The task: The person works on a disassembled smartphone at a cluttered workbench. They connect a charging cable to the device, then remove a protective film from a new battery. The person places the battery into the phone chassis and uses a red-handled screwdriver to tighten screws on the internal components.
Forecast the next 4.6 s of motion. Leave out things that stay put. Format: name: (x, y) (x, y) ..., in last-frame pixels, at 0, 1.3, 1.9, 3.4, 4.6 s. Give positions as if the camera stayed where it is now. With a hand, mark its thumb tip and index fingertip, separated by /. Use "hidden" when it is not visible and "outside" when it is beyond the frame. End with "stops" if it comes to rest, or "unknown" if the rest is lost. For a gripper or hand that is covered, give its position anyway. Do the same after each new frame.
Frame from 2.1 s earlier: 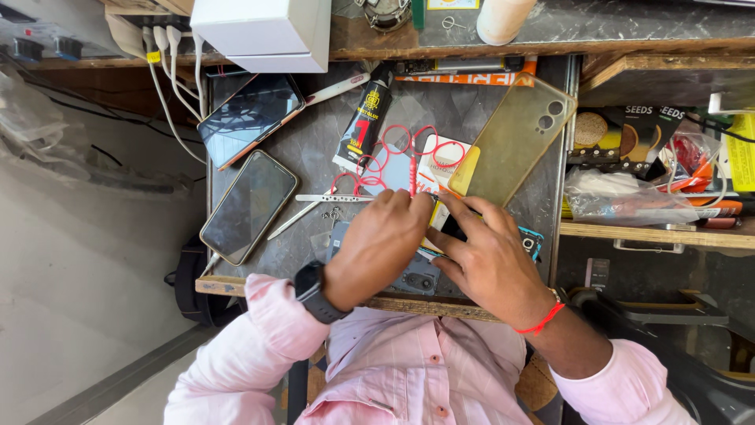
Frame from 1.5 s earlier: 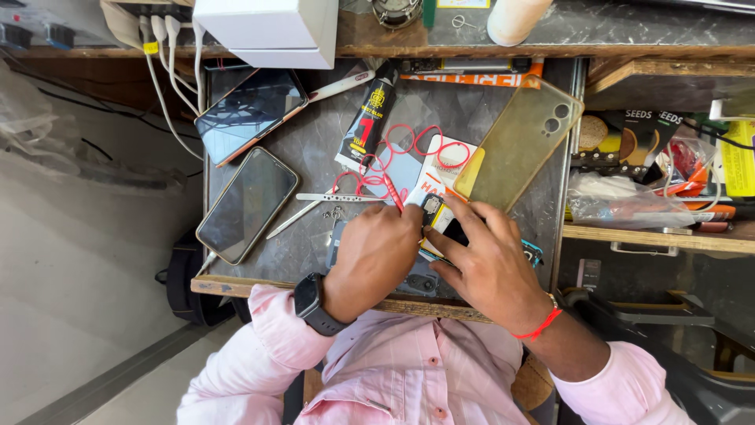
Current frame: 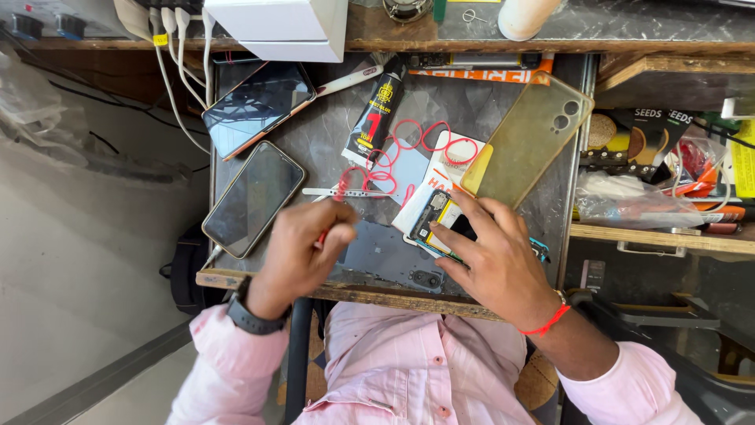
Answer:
red-handled screwdriver: (332, 213) (400, 241) (324, 158) stops
perforated metal tweezers: (344, 192) (344, 192) (344, 192) (382, 260) (397, 248)
left hand: (360, 228)/(347, 218) (391, 272)/(397, 247) (327, 193)/(332, 169) (367, 287)/(380, 254) (379, 282)/(393, 245)

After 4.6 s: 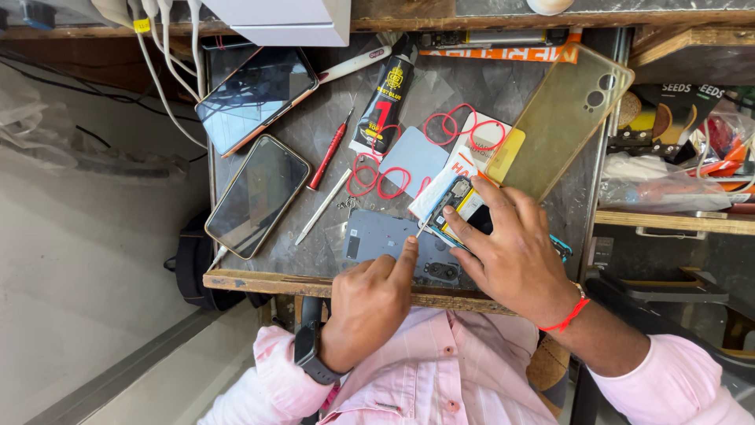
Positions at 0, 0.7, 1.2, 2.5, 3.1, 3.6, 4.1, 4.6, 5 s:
perforated metal tweezers: (414, 240) (391, 278) (404, 283) (400, 274) (407, 279) (406, 280) (402, 285) (400, 295) (401, 263)
left hand: (397, 276)/(411, 237) (405, 305)/(417, 275) (418, 266)/(413, 252) (424, 251)/(424, 239) (427, 254)/(431, 235) (425, 256)/(427, 239) (424, 259)/(430, 237) (423, 257)/(431, 239) (427, 240)/(424, 229)

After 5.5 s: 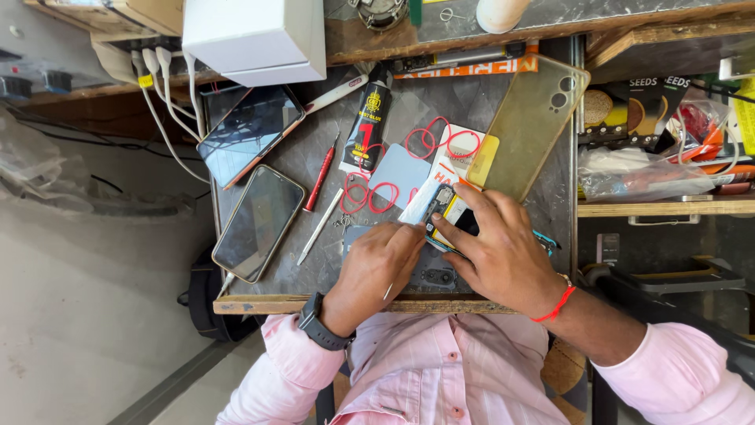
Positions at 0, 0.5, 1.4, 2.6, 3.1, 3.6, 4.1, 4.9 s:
perforated metal tweezers: (393, 281) (400, 268) (387, 243) (393, 255) (396, 254) (401, 261) (396, 248) (398, 252)
left hand: (421, 245)/(420, 233) (425, 236)/(428, 223) (417, 224)/(419, 211) (419, 234)/(413, 224) (422, 229)/(416, 222) (429, 228)/(425, 216) stops
right hand: (446, 257)/(434, 219) (447, 257)/(434, 219) (447, 257)/(437, 217) (441, 252)/(456, 177) (443, 250)/(453, 184) stops

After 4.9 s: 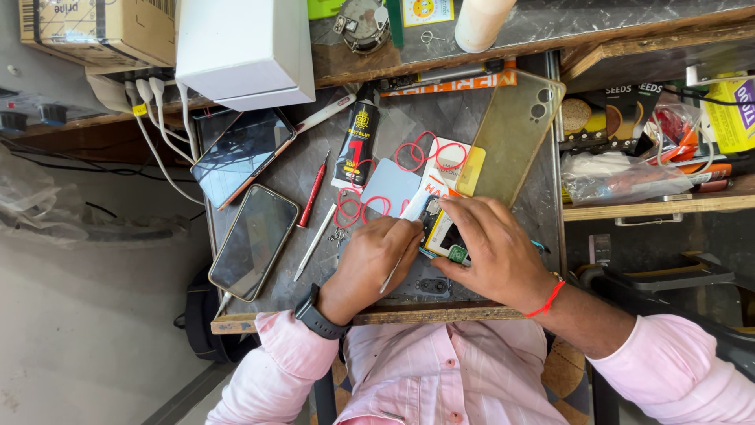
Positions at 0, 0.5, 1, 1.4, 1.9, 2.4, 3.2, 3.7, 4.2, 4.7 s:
perforated metal tweezers: (395, 266) (383, 230) (389, 229) (368, 243) (375, 264) (381, 270) (392, 285) (381, 259) (390, 277) (382, 254)
left hand: (419, 242)/(415, 230) (409, 221)/(413, 215) (413, 226)/(422, 224) (397, 238)/(403, 239) (394, 251)/(394, 240) (397, 258)/(392, 247) (410, 251)/(409, 241) (407, 243)/(403, 235) (411, 246)/(407, 238) (406, 240)/(406, 229)
right hand: (438, 261)/(444, 197) (439, 264)/(446, 196) (434, 268)/(449, 192) (480, 228)/(473, 227) (482, 197)/(477, 180) (419, 274)/(418, 208) (431, 271)/(429, 209) (430, 271)/(436, 195) stops

